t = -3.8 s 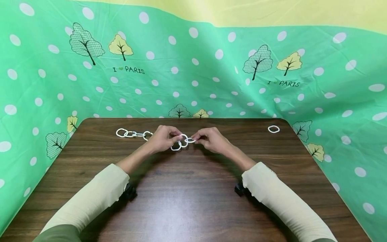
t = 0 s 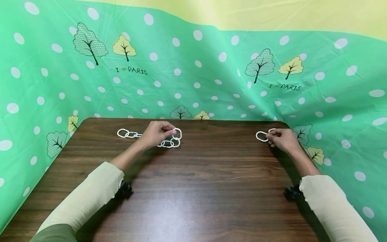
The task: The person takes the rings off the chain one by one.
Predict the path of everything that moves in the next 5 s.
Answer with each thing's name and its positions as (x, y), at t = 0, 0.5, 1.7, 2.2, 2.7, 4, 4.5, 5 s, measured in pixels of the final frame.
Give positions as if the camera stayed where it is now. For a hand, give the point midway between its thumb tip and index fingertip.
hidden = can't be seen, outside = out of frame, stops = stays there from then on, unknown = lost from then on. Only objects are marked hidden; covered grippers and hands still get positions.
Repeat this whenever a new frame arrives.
white plastic ring chain: (152, 138) (151, 138) (152, 138) (152, 138) (153, 138) (157, 139) (159, 139) (162, 140)
white plastic ring: (177, 134) (175, 134) (180, 135) (182, 135) (184, 136) (189, 137) (191, 137) (193, 136)
white plastic ring: (175, 143) (175, 143) (178, 142) (178, 142) (180, 142) (183, 143) (186, 143) (188, 142)
left hand: (181, 132) (180, 133) (185, 134) (187, 134) (188, 135) (194, 136) (197, 136) (199, 135)
right hand: (275, 136) (280, 139) (280, 135) (265, 133) (250, 136) (224, 141) (215, 141) (210, 138)

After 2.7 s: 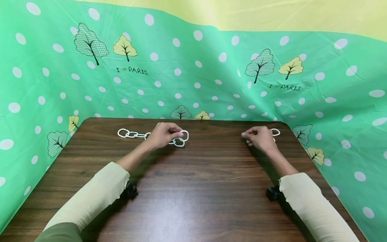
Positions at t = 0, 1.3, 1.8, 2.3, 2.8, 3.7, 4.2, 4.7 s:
white plastic ring chain: (153, 138) (157, 138) (160, 139) (162, 140) (164, 139) stops
white plastic ring: (184, 136) (189, 136) (191, 137) (193, 136) (195, 136) (198, 135) stops
white plastic ring: (180, 142) (183, 143) (186, 143) (189, 142) (190, 142) (192, 142) stops
left hand: (188, 135) (194, 136) (197, 136) (199, 135) (201, 135) (198, 140) stops
right hand: (250, 136) (224, 141) (215, 141) (210, 138) (205, 136) stops

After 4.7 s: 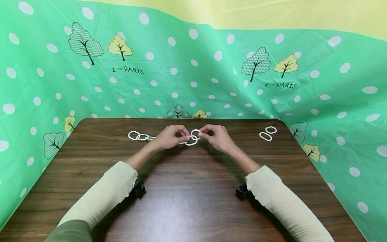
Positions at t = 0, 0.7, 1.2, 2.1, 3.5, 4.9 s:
white plastic ring: (196, 134) (194, 134) (193, 134) (192, 135) (209, 135) (234, 139)
white plastic ring: (191, 141) (190, 140) (190, 139) (188, 137) (188, 134) (187, 133)
left hand: (195, 139) (195, 138) (195, 136) (194, 135) (192, 131) (191, 131)
right hand: (204, 135) (202, 135) (202, 136) (199, 138) (216, 136) (242, 139)

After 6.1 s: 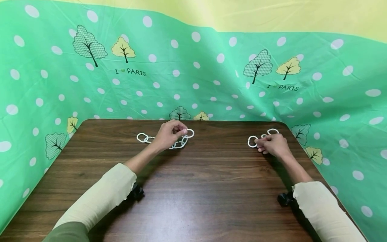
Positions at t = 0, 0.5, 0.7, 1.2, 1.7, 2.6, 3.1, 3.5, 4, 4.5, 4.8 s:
right hand: (263, 142) (268, 144) (268, 144) (269, 142) (264, 137) (248, 137) (236, 138) (226, 139) (212, 140) (205, 138) (204, 138)

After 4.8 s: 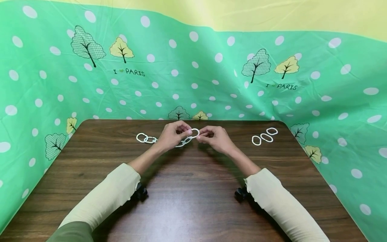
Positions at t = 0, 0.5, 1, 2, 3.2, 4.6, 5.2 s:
left hand: (197, 132) (198, 133) (197, 134) (196, 141) (197, 139) (198, 140) (199, 143)

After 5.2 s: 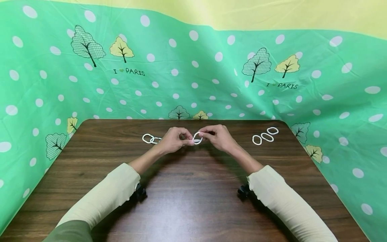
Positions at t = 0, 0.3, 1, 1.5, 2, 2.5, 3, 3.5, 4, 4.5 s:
white plastic ring: (198, 138) (199, 137) (211, 139) (219, 140) (226, 140) (232, 140) (238, 139) (243, 140) stops
right hand: (205, 134) (206, 134) (219, 134) (227, 137) (235, 137) (242, 137) (248, 136) (254, 138) stops

